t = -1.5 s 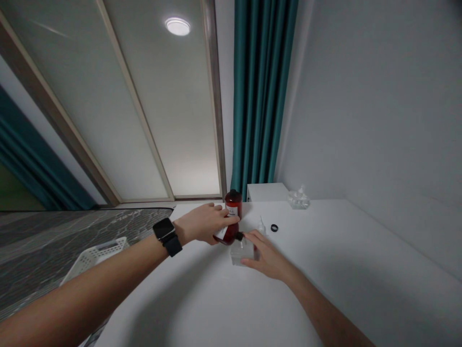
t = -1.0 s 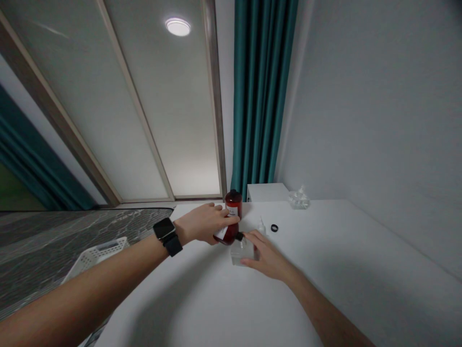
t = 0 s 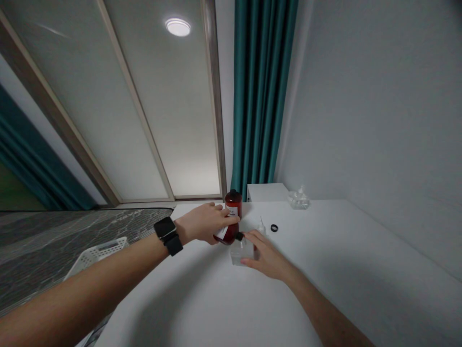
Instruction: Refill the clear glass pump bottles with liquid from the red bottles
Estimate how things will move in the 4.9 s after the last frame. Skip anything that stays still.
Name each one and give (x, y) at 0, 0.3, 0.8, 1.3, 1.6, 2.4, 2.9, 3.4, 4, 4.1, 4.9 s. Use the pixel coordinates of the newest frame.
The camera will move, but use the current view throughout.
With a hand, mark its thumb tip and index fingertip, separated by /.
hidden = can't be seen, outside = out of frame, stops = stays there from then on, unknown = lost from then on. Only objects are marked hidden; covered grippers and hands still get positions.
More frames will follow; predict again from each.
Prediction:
left hand: (219, 238)/(240, 221) (219, 237)/(239, 221) (218, 238)/(240, 221) (219, 237)/(239, 221) (219, 237)/(239, 221) (217, 236)/(239, 221) (217, 236)/(239, 221) (217, 236)/(240, 221) (218, 238)/(238, 222) (219, 238)/(239, 222) (219, 245)/(229, 218)

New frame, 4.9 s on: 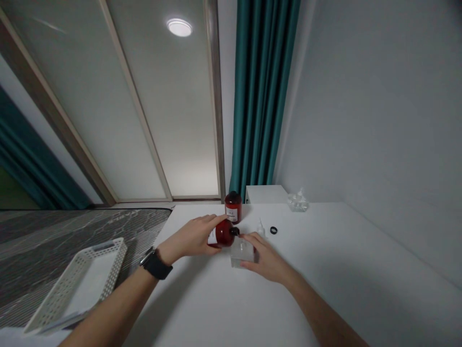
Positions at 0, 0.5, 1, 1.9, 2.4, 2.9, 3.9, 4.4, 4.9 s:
red bottle with white label: (223, 233) (216, 239) (211, 236) (210, 239) (210, 232) (207, 224) stops
clear square glass bottle: (242, 254) (241, 250) (240, 245) stops
white pump head: (261, 229) (261, 229) (261, 229) (261, 229) (261, 229) (261, 232) (262, 225) (258, 226) (241, 227)
left hand: (218, 248)/(229, 220) (221, 254)/(218, 221) (216, 244)/(207, 218) (207, 241)/(201, 220) (209, 236)/(204, 219) (208, 228)/(199, 210) (235, 255)/(230, 228) stops
right hand: (242, 264)/(238, 238) (241, 261)/(237, 236) (242, 253)/(240, 234) (242, 254)/(242, 232) (265, 232)/(261, 223) (264, 237)/(258, 226) (264, 226)/(259, 221) (265, 222)/(256, 223) (243, 222)/(239, 225)

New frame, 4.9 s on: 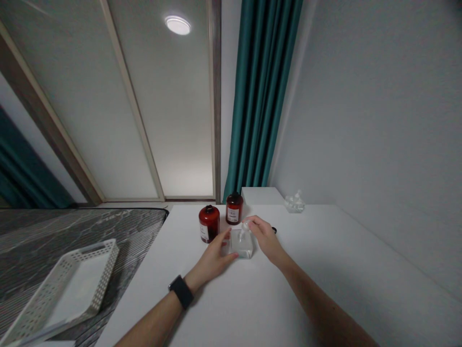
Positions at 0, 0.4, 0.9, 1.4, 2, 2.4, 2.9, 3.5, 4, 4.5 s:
white pump head: (245, 227) (239, 232) (236, 235) stops
right hand: (248, 222)/(243, 225) (242, 226)/(238, 231) (238, 234)/(235, 230) (245, 240)/(240, 226) (239, 240)/(239, 225) (238, 243)/(239, 224) (244, 251)/(242, 222) (246, 251)/(244, 220) (244, 251)/(240, 223) (243, 250)/(240, 222)

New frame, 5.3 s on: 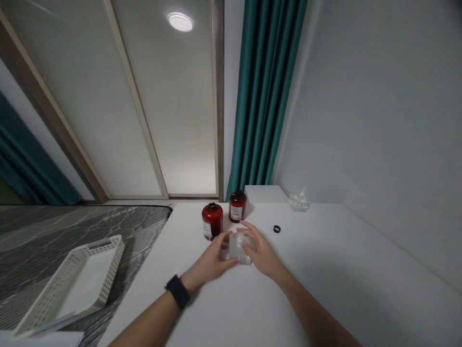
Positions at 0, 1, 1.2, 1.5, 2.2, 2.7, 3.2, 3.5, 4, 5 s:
clear square glass bottle: (240, 249) (238, 249) (238, 249) (239, 249) (239, 247) (240, 246) (238, 246) (239, 245) (241, 242) (309, 221)
white pump head: (240, 237) (239, 237) (239, 236) (240, 237) (239, 238) (240, 239) (238, 239) (238, 238) (240, 235) (310, 214)
left hand: (237, 261)/(234, 234) (236, 261)/(233, 234) (236, 260)/(233, 234) (237, 261)/(234, 235) (237, 260)/(233, 235) (237, 260)/(233, 234) (236, 257)/(231, 232) (235, 257)/(231, 232) (238, 255)/(233, 230) (309, 228)/(302, 210)
right hand: (241, 244)/(239, 223) (239, 243)/(238, 226) (239, 243)/(238, 226) (242, 241)/(238, 224) (241, 248)/(238, 226) (245, 257)/(241, 227) (243, 260)/(239, 230) (243, 259)/(238, 230) (246, 256)/(241, 225) (314, 229)/(310, 208)

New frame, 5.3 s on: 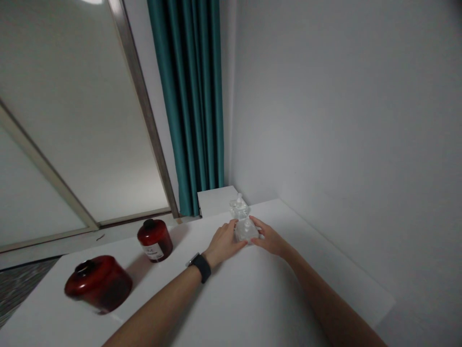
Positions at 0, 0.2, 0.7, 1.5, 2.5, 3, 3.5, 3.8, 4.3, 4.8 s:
left hand: (246, 242)/(240, 222) (245, 238)/(237, 222) (231, 223)/(227, 202) (237, 221)/(236, 205) (235, 223)/(235, 208) stops
right hand: (251, 240)/(247, 217) (251, 236)/(246, 215) (252, 235)/(246, 213) (252, 229)/(247, 210) (253, 227)/(248, 209) (252, 228)/(248, 209) (252, 228)/(248, 209) (250, 230)/(249, 208) stops

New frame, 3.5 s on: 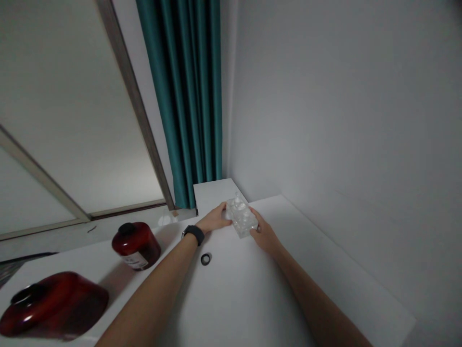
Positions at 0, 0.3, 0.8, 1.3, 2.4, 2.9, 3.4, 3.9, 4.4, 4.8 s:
small black bottle cap: (206, 259) (206, 259) (206, 259) (206, 259) (206, 259) (206, 259) (205, 261) (200, 261) (196, 275) (194, 274)
left hand: (233, 223)/(233, 205) (232, 223)/(231, 200) (231, 223)/(233, 204) (232, 224)/(233, 202) (221, 237)/(218, 218) (210, 251)/(214, 236) (166, 297)/(175, 279) outside outside (46, 332)/outside
right hand: (252, 231)/(248, 208) (250, 232)/(249, 207) (249, 234)/(250, 206) (249, 234)/(250, 207) (257, 234)/(259, 212) (250, 253)/(244, 236) (201, 270)/(191, 259) (194, 273)/(186, 264) (183, 290)/(181, 287) (187, 289)/(182, 283)

